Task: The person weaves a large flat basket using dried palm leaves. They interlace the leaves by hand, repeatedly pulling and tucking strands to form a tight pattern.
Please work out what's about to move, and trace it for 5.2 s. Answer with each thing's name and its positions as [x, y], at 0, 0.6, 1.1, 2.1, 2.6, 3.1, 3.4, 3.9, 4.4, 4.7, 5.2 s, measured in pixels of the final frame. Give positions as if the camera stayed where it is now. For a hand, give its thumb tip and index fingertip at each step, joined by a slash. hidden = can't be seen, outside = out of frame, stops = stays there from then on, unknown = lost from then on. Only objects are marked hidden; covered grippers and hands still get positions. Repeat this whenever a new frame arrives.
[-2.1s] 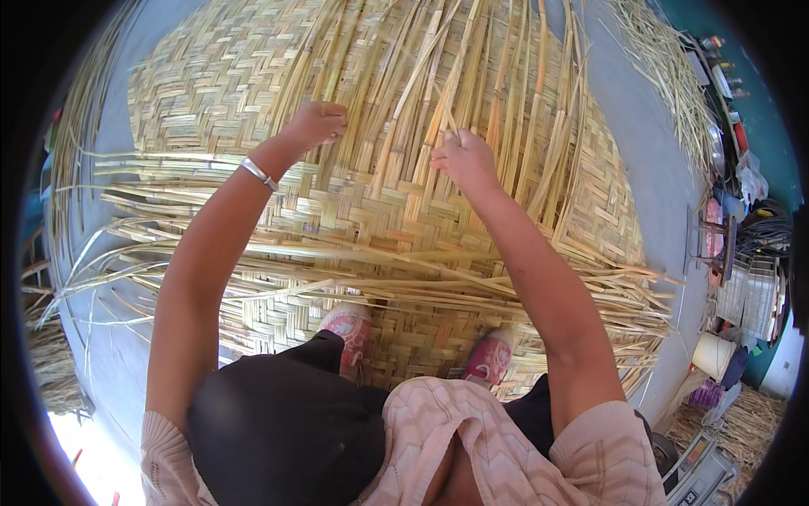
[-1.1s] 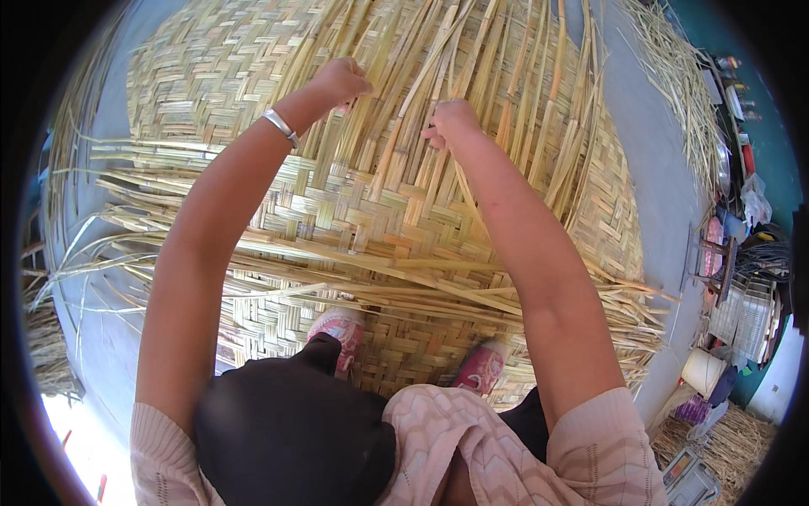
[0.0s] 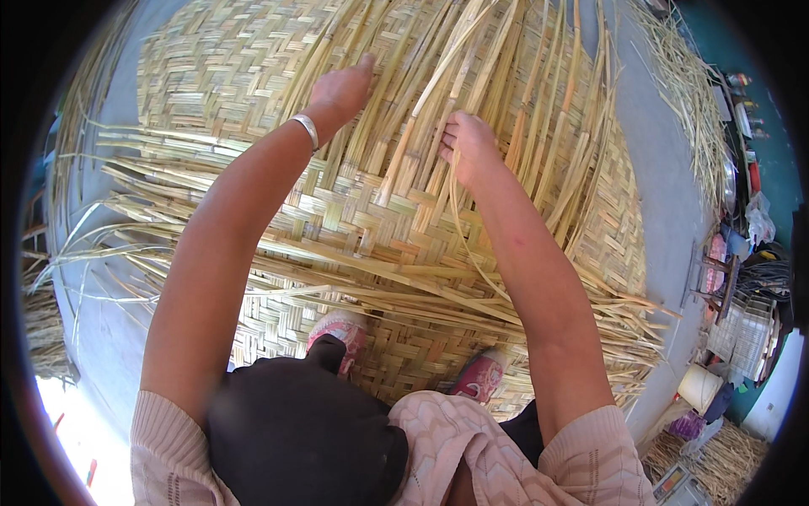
long pale palm leaf strip: [460, 126] [462, 136] [460, 137] [455, 148] [450, 162] [453, 166] [452, 162] [368, 76] [340, 118] [312, 124] [300, 125]
bunch of pale green palm strands: [383, 101] [384, 93] [390, 72] [380, 80] [403, 80] [403, 68] [398, 54] [388, 79] stops
bunch of tan palm strands: [445, 101] [447, 100] [447, 102] [443, 108] [445, 107] [448, 89] [451, 82] [445, 87] stops
left hand: [364, 86]/[370, 64] [396, 95]/[381, 87] [389, 94]/[387, 98] [377, 103]/[366, 104] [427, 97]/[428, 107] [433, 66]/[431, 81] [406, 48]/[418, 58] [317, 27]/[338, 35] [259, 69]/[277, 67] [242, 102]/[245, 102] [266, 109]/[266, 114]
right hand: [454, 116]/[441, 116] [458, 119]/[443, 119] [454, 123]/[443, 126] [450, 129]/[444, 133] [451, 134]/[439, 135] [432, 133]/[422, 132] [434, 143]/[422, 139] [447, 151]/[448, 157] [456, 173]/[463, 184] [459, 174]/[469, 182] [457, 169]/[471, 180]

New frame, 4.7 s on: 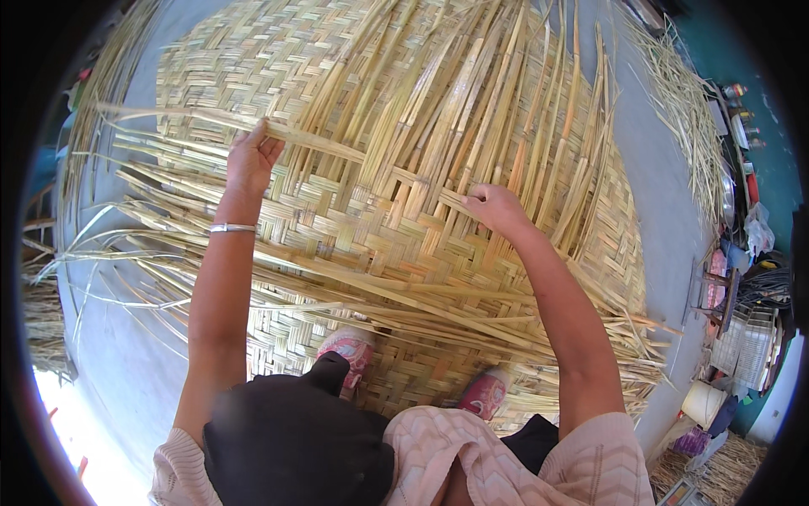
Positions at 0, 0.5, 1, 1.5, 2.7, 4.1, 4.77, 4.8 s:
long pale palm leaf strip: [329, 148] [315, 148] [292, 132] [320, 147] [355, 183] [296, 155] [360, 119] [361, 119]
left hand: [262, 122]/[264, 122] [283, 130]/[283, 135] [233, 105]/[235, 108] [212, 111]/[188, 116] [345, 174]/[336, 169] [275, 140]/[266, 134] [326, 129]/[323, 127] [325, 127]/[322, 127]
right hand: [465, 200]/[474, 208] [463, 195]/[476, 205] [468, 197]/[477, 204] [461, 199]/[471, 206] [454, 211]/[461, 216] [336, 175]/[348, 173] [350, 166]/[359, 174] [351, 166]/[360, 175]

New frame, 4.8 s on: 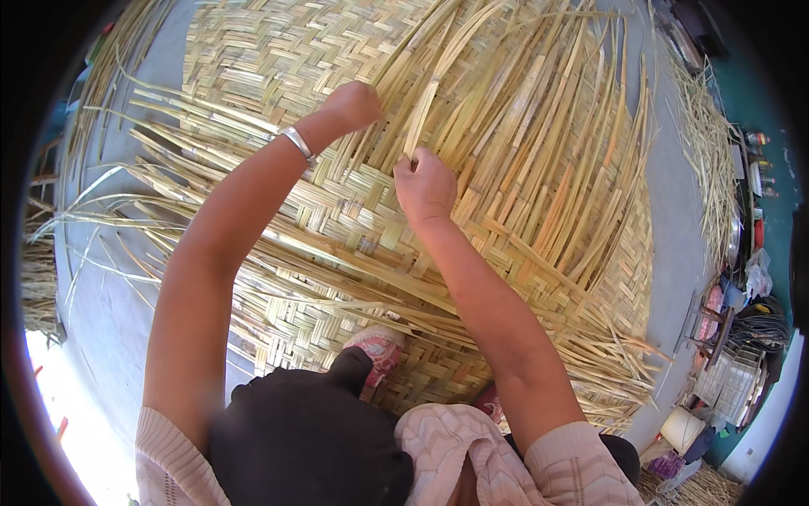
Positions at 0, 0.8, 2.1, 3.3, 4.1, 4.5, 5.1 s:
long pale palm leaf strip: [421, 114] [422, 114] [302, 132] [271, 121] [336, 146] [363, 157] hidden
short tan palm leaf strip: [525, 249] [525, 249] [525, 249] [525, 249] [525, 249] [533, 253] [546, 258]
left hand: [377, 114]/[372, 113] [395, 125]/[386, 116] [225, 76]/[237, 78] [154, 89]/[162, 91] [338, 167]/[340, 156] [482, 210]/[489, 198] [491, 223]/[488, 220]
right hand: [404, 162]/[411, 172] [402, 159]/[412, 172] [396, 170]/[396, 161] [393, 193]/[389, 165] [545, 251]/[539, 238] [538, 266]/[540, 260] [539, 259]/[541, 264]

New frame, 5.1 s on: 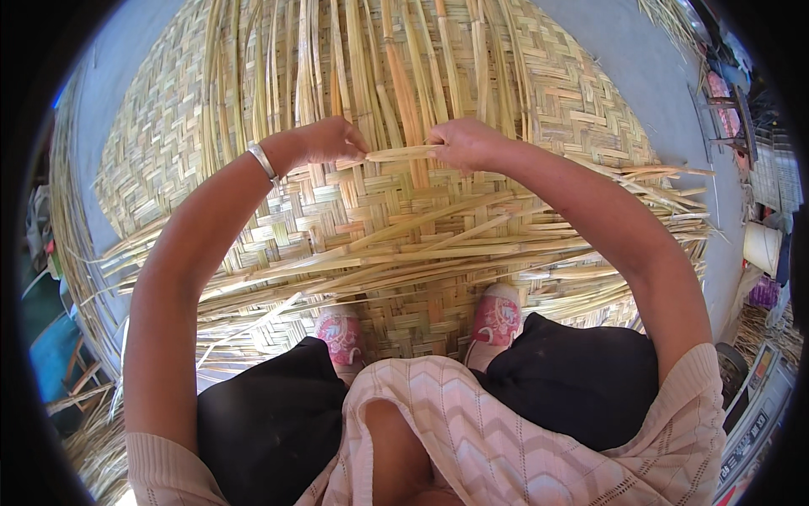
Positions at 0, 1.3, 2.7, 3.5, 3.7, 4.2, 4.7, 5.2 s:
short tan palm leaf strip: [404, 153] [393, 167] [396, 167] [391, 167] [389, 169] [392, 170] hidden hidden
short tan palm leaf strip: hidden hidden hidden hidden hidden hidden [429, 220] [446, 209]
left hand: [359, 158]/[362, 156] [366, 160]/[364, 160] [361, 162]/[359, 160] [357, 157]/[356, 156] [350, 157]/[355, 145] [342, 183]/[355, 157] [364, 234]/[362, 229] [379, 233]/[376, 228]
right hand: [433, 153]/[444, 155] [417, 183]/[429, 184] [391, 144]/[412, 152] [350, 106]/[365, 110] [350, 108]/[364, 111] [390, 127]/[396, 125] [490, 256]/[496, 242] [503, 215]/[504, 197]

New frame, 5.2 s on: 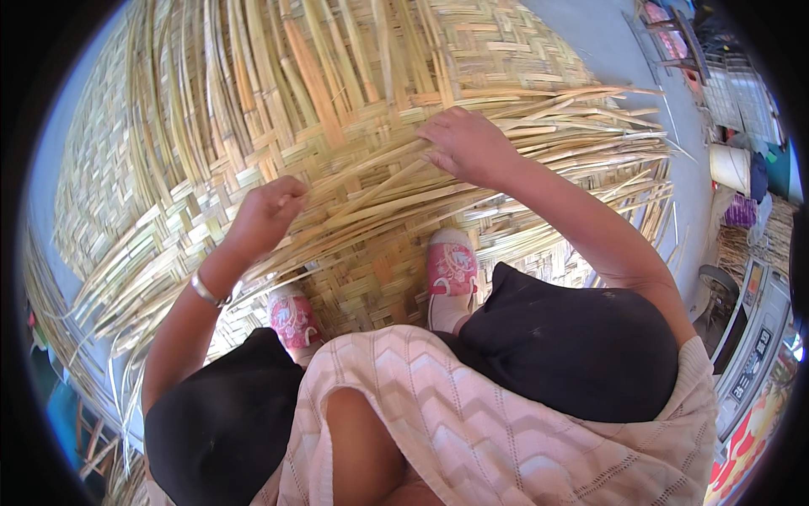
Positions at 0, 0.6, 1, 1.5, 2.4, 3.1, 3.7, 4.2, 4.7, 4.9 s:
short tan palm leaf strip: [367, 162] [364, 133] [369, 125] [369, 69] [374, 6] [402, 37] [403, 42] [399, 40] [350, 53] [345, 78]
bunch of yellow palm strands: hidden hidden hidden [338, 28] [345, 40] [335, 21] outside outside [329, 35] [329, 35]
left hand: [302, 202]/[300, 198] [288, 189]/[278, 196] [291, 166]/[281, 173] [313, 71]/[296, 72] [338, 47]/[332, 60] outside/[359, 13] [392, 22]/[389, 29] [375, 15]/[384, 17] [276, 56]/[280, 50] [274, 100]/[275, 93]
right hand: [427, 153]/[425, 136] [450, 107]/[459, 103] [454, 101]/[469, 96] [425, 87]/[432, 97] [392, 32]/[393, 45] [413, 29]/[396, 40] [412, 37]/[396, 47] [397, 41]/[382, 50] [412, 51]/[420, 58] [418, 60]/[438, 65]

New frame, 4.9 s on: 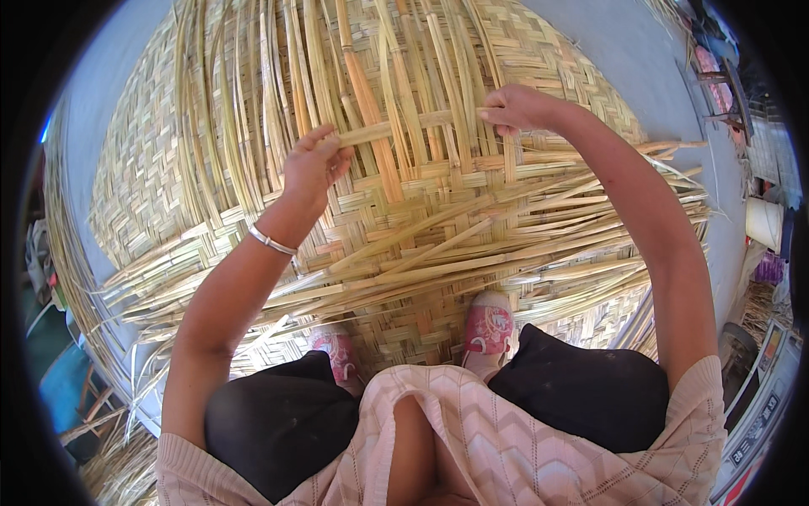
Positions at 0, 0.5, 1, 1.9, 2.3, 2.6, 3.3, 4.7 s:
short tan palm leaf strip: [407, 124] [412, 138] [418, 158] [359, 168] [369, 136] [370, 152] [361, 164] [367, 171]
left hand: [334, 140]/[334, 130] [339, 157]/[333, 165] [346, 173]/[332, 180] [327, 135]/[329, 141] [348, 129]/[340, 141] [349, 142]/[341, 141] [328, 163]/[332, 159] [326, 180]/[326, 169]
right hand: [483, 117]/[501, 124] [482, 118]/[496, 129] [496, 145]/[503, 147] [366, 172]/[380, 170] [376, 154]/[386, 153] [370, 164]/[378, 160] [378, 165]/[376, 165] [398, 175]/[380, 164]

